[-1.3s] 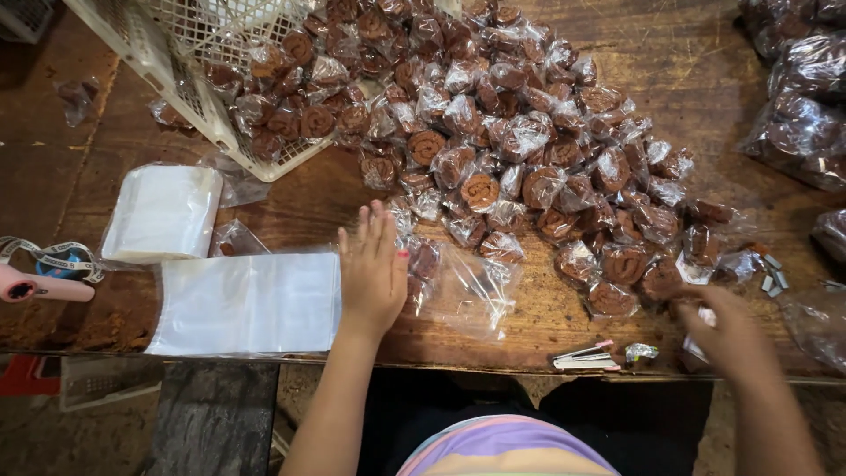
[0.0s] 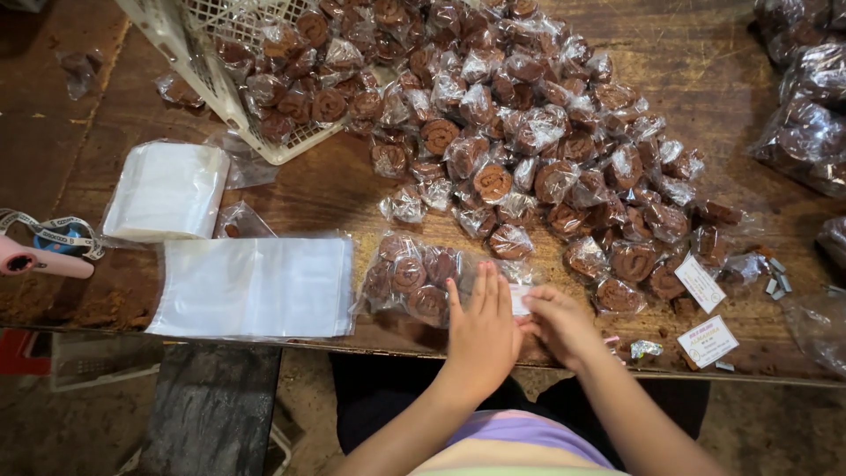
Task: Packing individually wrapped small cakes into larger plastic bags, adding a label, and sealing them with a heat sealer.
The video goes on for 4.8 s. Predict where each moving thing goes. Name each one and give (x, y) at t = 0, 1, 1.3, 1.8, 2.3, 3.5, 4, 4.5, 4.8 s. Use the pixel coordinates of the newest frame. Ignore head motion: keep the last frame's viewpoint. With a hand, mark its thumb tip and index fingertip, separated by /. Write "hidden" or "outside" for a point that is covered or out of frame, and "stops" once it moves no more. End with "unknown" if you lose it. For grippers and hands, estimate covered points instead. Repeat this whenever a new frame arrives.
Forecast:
large clear bag of chocolate cakes: (434, 282) (419, 278) (424, 279) (435, 281) (472, 284) (492, 298) (492, 293) (488, 317) (493, 316)
white paper label: (521, 300) (484, 289) (461, 290) (446, 282) hidden hidden hidden hidden hidden
small pink and white stapler: (611, 345) (611, 345) (611, 345) (611, 345) (611, 345) (611, 345) (611, 345) (611, 345) (598, 325)
left hand: (514, 322)/(504, 279) (510, 330)/(486, 283) (510, 309)/(505, 311) (459, 340)/(470, 278) (467, 286)/(461, 269) (511, 319)/(488, 288) (508, 315)/(480, 320) (476, 312)/(483, 318) (482, 334)/(483, 293)
right hand: (523, 299)/(524, 294) (502, 289)/(501, 285) (501, 294)/(501, 288) (506, 307)/(479, 292) (527, 329)/(521, 331) (509, 303)/(497, 298) (503, 296)/(515, 256) (497, 309)/(497, 323) (563, 350)/(557, 340)

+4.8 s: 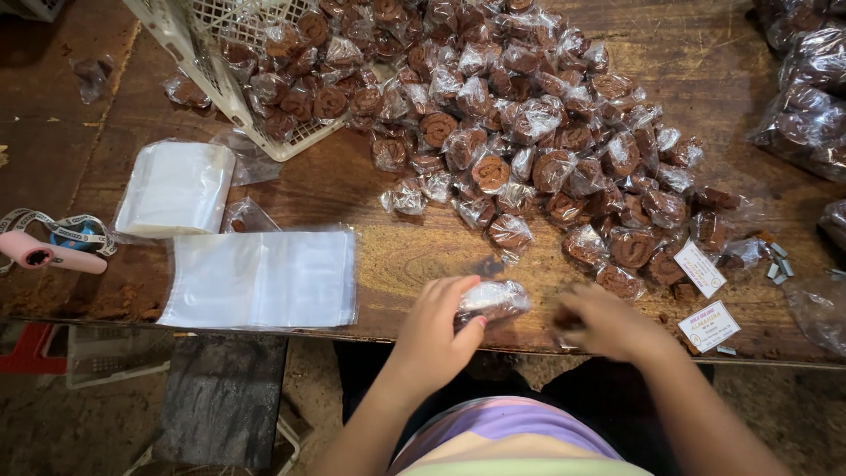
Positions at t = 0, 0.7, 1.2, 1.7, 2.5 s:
large clear bag of chocolate cakes: (489, 301) (499, 298) (496, 296) (491, 294) (712, 218)
small pink and white stapler: (597, 315) (565, 266) (535, 278) (557, 272) (568, 316)
left hand: (478, 319)/(479, 279) (487, 312)/(486, 288) (496, 320)/(490, 311) (512, 330)/(465, 274) (382, 272)/(374, 270)
right hand: (562, 337)/(555, 327) (552, 255)/(555, 276) (530, 259)/(516, 291) (558, 256)/(551, 265) (766, 232)/(775, 215)

